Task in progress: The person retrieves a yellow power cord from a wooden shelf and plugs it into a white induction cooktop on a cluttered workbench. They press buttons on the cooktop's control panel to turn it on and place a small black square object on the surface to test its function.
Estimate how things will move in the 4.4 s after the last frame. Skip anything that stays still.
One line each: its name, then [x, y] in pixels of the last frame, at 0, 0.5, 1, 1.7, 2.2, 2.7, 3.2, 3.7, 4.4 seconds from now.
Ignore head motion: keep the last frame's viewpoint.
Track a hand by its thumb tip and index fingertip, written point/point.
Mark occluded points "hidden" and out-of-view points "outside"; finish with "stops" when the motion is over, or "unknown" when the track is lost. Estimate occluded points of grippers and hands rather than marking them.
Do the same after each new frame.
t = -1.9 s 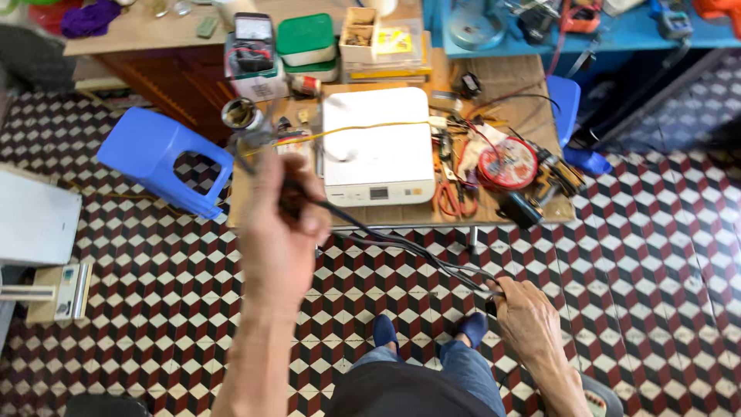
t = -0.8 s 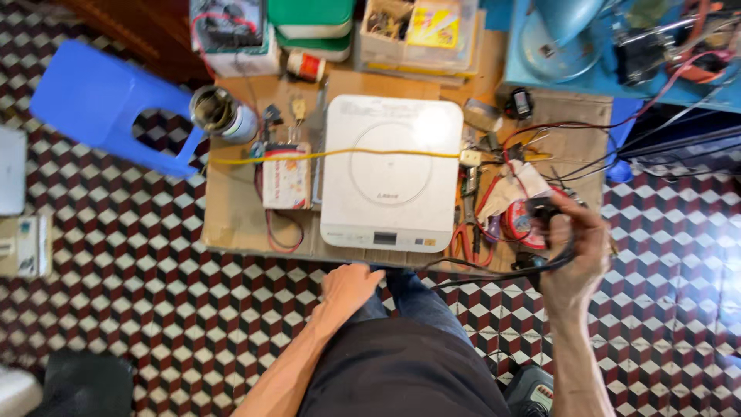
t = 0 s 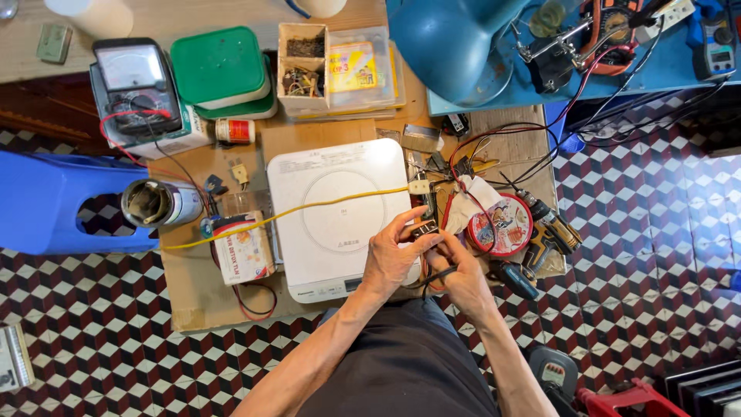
black power cord: [438, 276] [441, 262] [478, 275] [438, 264] [430, 253] [431, 251] [422, 253] [421, 252] [414, 250]
yellow cord with cream socket: [295, 210] [295, 210] [303, 202] [279, 220] [280, 222] [278, 233] [278, 238] [275, 231] [277, 237]
left hand: [435, 238]/[424, 210] [434, 198]/[431, 196] [424, 189]/[423, 167] [397, 211]/[390, 192] [400, 221]/[396, 203] [406, 224]/[400, 206] [417, 229]/[406, 227] [418, 231]/[404, 231] [418, 227]/[416, 216]
right hand: [435, 249]/[432, 232] [459, 215]/[469, 204] [507, 221]/[523, 213] [444, 203]/[438, 198] [433, 199]/[427, 196] [429, 201]/[422, 198] [423, 206]/[419, 211] [422, 206]/[418, 207] [418, 201]/[414, 206]

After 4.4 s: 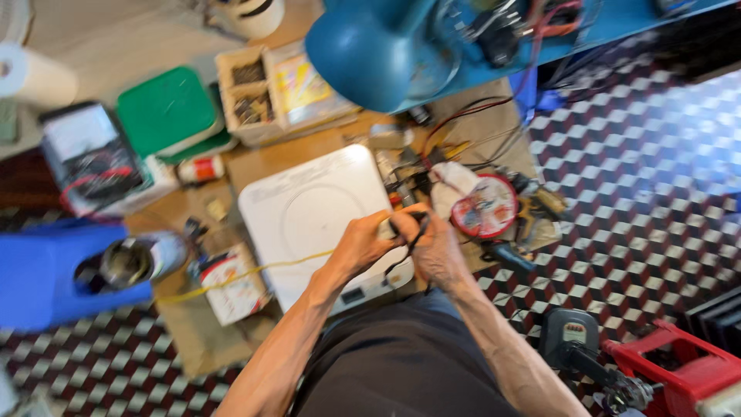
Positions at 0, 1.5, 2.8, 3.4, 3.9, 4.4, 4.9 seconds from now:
black power cord: [410, 249] [328, 268] [314, 338] [282, 321] [282, 321] [282, 321] [280, 340]
yellow cord with cream socket: [272, 265] hidden [260, 364] stops
left hand: [402, 239]/[398, 226] [90, 338]/[57, 329] [176, 364]/[181, 359] [136, 284]/[144, 273] [171, 356]/[175, 349] [242, 359]/[243, 352] [406, 282]/[389, 237]
right hand: [394, 216]/[392, 219] [392, 317]/[395, 312] [97, 399]/[105, 386] [314, 357]/[321, 339] [421, 187]/[434, 182] [428, 192]/[432, 195] [411, 246]/[404, 238]

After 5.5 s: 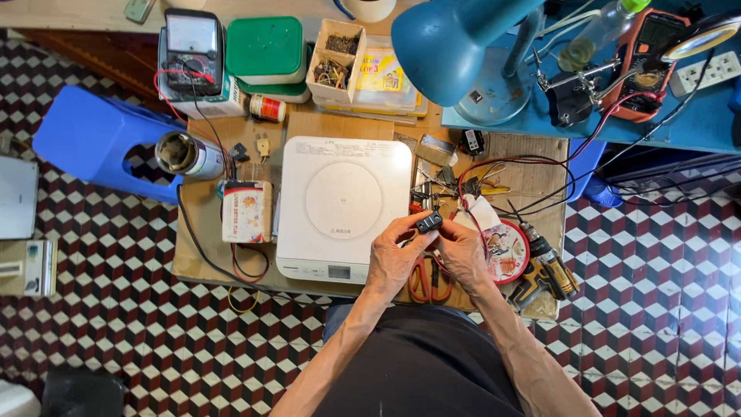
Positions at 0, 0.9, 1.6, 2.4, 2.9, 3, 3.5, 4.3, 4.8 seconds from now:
black power cord: [278, 294] [292, 291] [290, 279] [304, 290] [262, 283] [270, 277] [284, 261] [242, 252] [293, 259]
white and red tea box: [247, 212] [247, 212] [247, 212] [247, 212] [247, 212] [247, 212] [247, 212] [243, 216] [229, 205]
left hand: [433, 235]/[430, 214] [441, 221]/[442, 219] [431, 221]/[433, 218] [463, 228]/[444, 209] [438, 281]/[435, 278] [407, 293]/[406, 295] [347, 274]/[344, 280] [270, 249]/[231, 249] [246, 227]/[201, 202]
right hand: [429, 230]/[423, 228] [461, 230]/[459, 217] [469, 221]/[451, 227] [458, 212]/[437, 210] [495, 210]/[472, 205] [508, 209]/[487, 205] [487, 213]/[473, 221] [449, 204]/[438, 212] [436, 220]/[429, 227]

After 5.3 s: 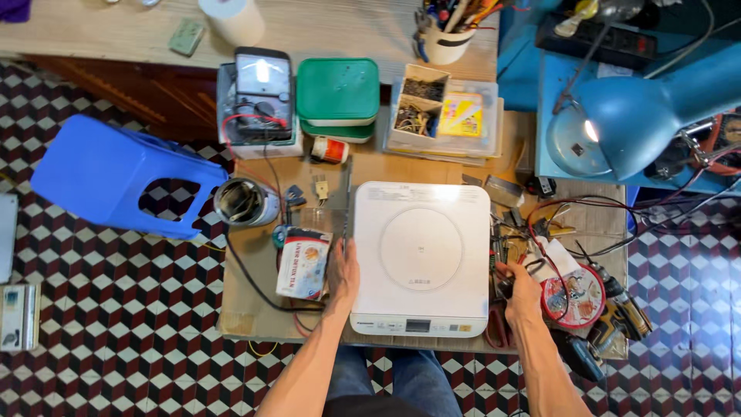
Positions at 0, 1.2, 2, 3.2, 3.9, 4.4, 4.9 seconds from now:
black power cord: [295, 309] [347, 305] [344, 305] [324, 310] [394, 343] [347, 343] [338, 342]
white induction cooktop: [420, 258] [455, 253] [425, 230] [439, 258] [435, 252] stops
left hand: [351, 241]/[341, 237] [476, 165]/[447, 185] [445, 160]/[427, 162] [476, 322]/[476, 298] outside [500, 355]/[492, 355] [475, 316]/[460, 307]
right hand: [511, 260]/[502, 265] [477, 323]/[468, 338] [444, 293]/[427, 300] [587, 364]/[563, 364] outside [534, 378]/[523, 360] [514, 339]/[505, 325]

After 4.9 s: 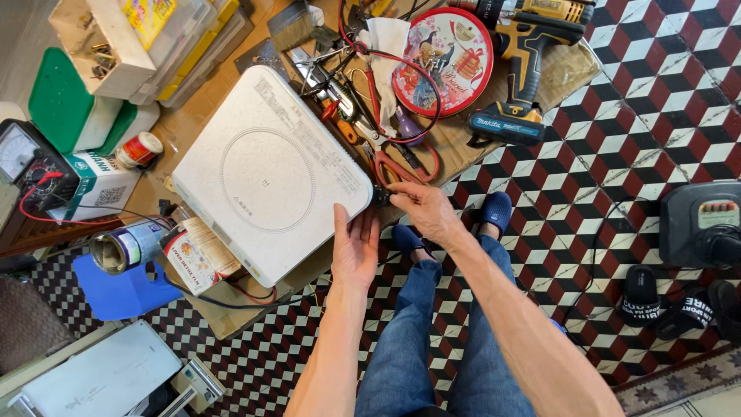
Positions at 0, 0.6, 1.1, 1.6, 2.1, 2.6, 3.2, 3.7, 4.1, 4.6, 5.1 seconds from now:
black power cord: [284, 299] [300, 292] [292, 288] [277, 296] [298, 286] [277, 301] stops
left hand: [334, 210]/[351, 202] [340, 208]/[351, 200] [339, 207]/[348, 198] [340, 206]/[352, 194] [342, 203]/[355, 189] [341, 266]/[348, 259] [221, 279]/[196, 255] [232, 287]/[200, 249] [228, 292]/[199, 251] [219, 299]/[202, 253] [202, 303]/[205, 260]
right hand: [393, 200]/[388, 190] [392, 193]/[386, 179] [388, 203]/[382, 177] [380, 203]/[375, 183] [378, 203]/[372, 182] [390, 225]/[383, 190] [290, 319]/[290, 291] [260, 287]/[261, 250] [273, 293]/[262, 261] [261, 301]/[250, 271] [257, 297]/[248, 270]

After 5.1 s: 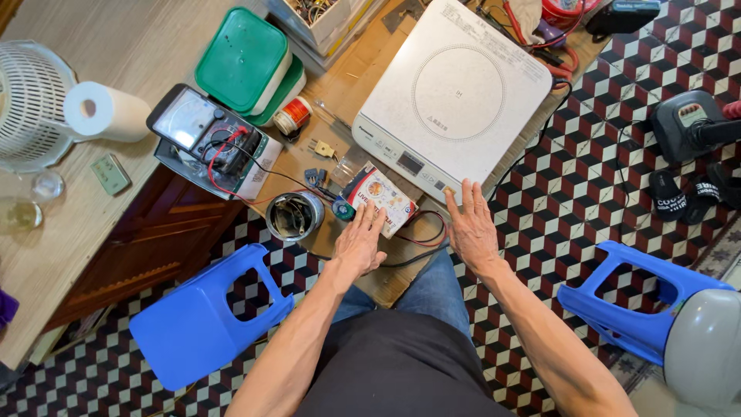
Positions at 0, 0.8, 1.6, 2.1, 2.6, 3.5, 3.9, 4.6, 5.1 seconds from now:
black power cord: [434, 250] [434, 250] [434, 250] [434, 250] [434, 250] [434, 250] [434, 250] [434, 250] [537, 159]
white induction cooktop: [453, 98] [453, 98] [453, 98] [453, 98] [453, 98] [453, 98] [453, 98] [473, 95] [462, 112]
white and red tea box: [381, 199] [384, 201] [387, 196] [383, 196] [384, 194] [383, 195] [390, 192] [418, 162] [418, 162]
left hand: [383, 259]/[382, 210] [380, 259]/[384, 210] [376, 219]/[368, 176] [371, 227]/[365, 179] [371, 228]/[365, 177] [371, 230]/[366, 178] [373, 219]/[370, 177] [412, 60]/[388, 67] [416, 61]/[393, 76]
right hand: [454, 224]/[449, 192] [451, 234]/[453, 199] [389, 232]/[419, 202] [390, 234]/[412, 199] [392, 237]/[411, 198] [393, 237]/[411, 199] [429, 214]/[449, 191] [560, 130]/[558, 122] [561, 121]/[543, 128]

